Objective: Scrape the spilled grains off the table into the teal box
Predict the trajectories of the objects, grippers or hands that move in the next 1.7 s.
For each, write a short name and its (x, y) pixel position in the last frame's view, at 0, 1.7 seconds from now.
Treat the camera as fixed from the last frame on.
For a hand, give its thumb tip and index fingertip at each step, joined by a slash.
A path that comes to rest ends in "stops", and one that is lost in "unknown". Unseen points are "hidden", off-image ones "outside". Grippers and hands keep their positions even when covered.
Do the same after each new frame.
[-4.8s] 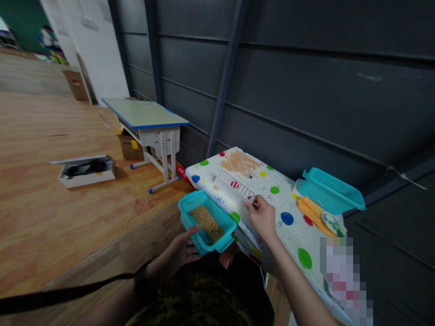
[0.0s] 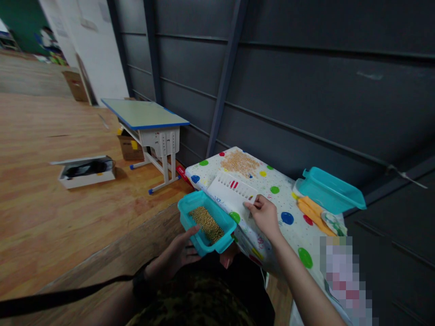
white slotted plastic scraper: (232, 192) (260, 175)
right hand: (245, 202)/(251, 206) (268, 182)/(270, 179)

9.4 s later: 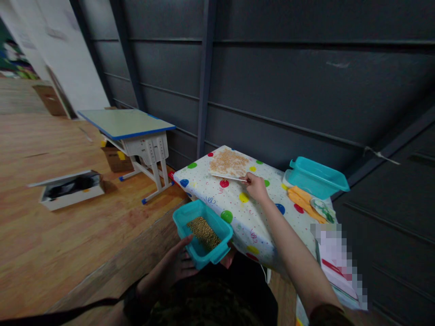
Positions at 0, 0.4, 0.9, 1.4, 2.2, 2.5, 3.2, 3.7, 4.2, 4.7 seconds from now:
teal plastic box with beans: (203, 233) (204, 233) (204, 233) (204, 231) (208, 236) (211, 237) (209, 236) (207, 233) stops
white slotted plastic scraper: (228, 177) (231, 178) (232, 181) (231, 185) (235, 190) (240, 192) (241, 203) (233, 215) (236, 212) (235, 204)
left hand: (192, 236)/(196, 239) (194, 235)/(198, 243) (195, 236)/(199, 243) (195, 235)/(199, 242) (200, 238)/(202, 248) (203, 241)/(206, 249) (202, 240)/(205, 244) (200, 237)/(204, 244) (200, 237)/(203, 242) (199, 236)/(201, 241)
right hand: (245, 183)/(245, 184) (246, 183)/(248, 184) (248, 188)/(248, 189) (249, 194)/(246, 193) (254, 198)/(247, 197) (260, 205)/(254, 201) (264, 219)/(256, 216) (260, 232)/(250, 227) (258, 225)/(251, 224) (256, 218)/(249, 213)

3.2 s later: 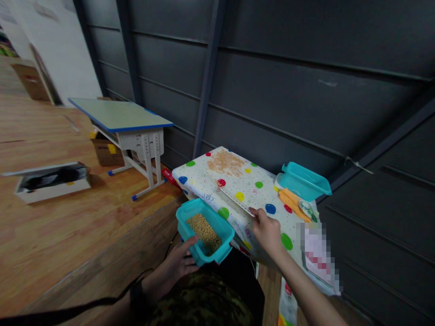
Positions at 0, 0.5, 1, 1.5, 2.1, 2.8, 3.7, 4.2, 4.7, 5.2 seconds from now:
teal plastic box with beans: (205, 232) (203, 229) (203, 229) (202, 228) (202, 228) (201, 227) (200, 225) stops
white slotted plastic scraper: (236, 202) (229, 212) (232, 210) (230, 202) (230, 206) (227, 193) (220, 210) (222, 203) (229, 183) (222, 182)
left hand: (198, 235)/(200, 239) (197, 233)/(199, 240) (197, 232)/(198, 238) (196, 231)/(197, 236) (194, 231)/(196, 238) (194, 230)/(196, 236) (192, 230)/(194, 234) stops
right hand: (257, 217)/(250, 214) (253, 228)/(245, 224) (252, 221)/(246, 221) (250, 216)/(243, 211) (250, 219)/(244, 218) (244, 204)/(243, 208) (240, 223)/(232, 222) (241, 213)/(235, 212) (243, 196)/(243, 199) (237, 196)/(237, 198)

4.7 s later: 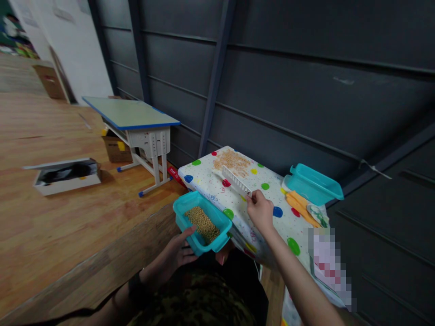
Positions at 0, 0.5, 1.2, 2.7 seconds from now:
white slotted plastic scraper: (235, 183) (228, 182) (226, 184) (229, 175)
right hand: (249, 197)/(249, 200) (243, 196)/(243, 199) (240, 197)/(242, 200) (242, 190)/(245, 194)

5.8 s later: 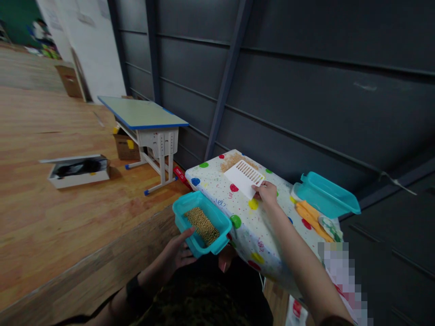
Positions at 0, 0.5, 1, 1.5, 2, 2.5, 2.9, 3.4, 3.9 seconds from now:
teal plastic box with beans: hidden (202, 224) (201, 225) (201, 227) (206, 234) stops
white slotted plastic scraper: hidden (250, 172) (253, 172) (255, 172) (260, 169) (256, 171) (257, 170) (260, 166) (240, 165)

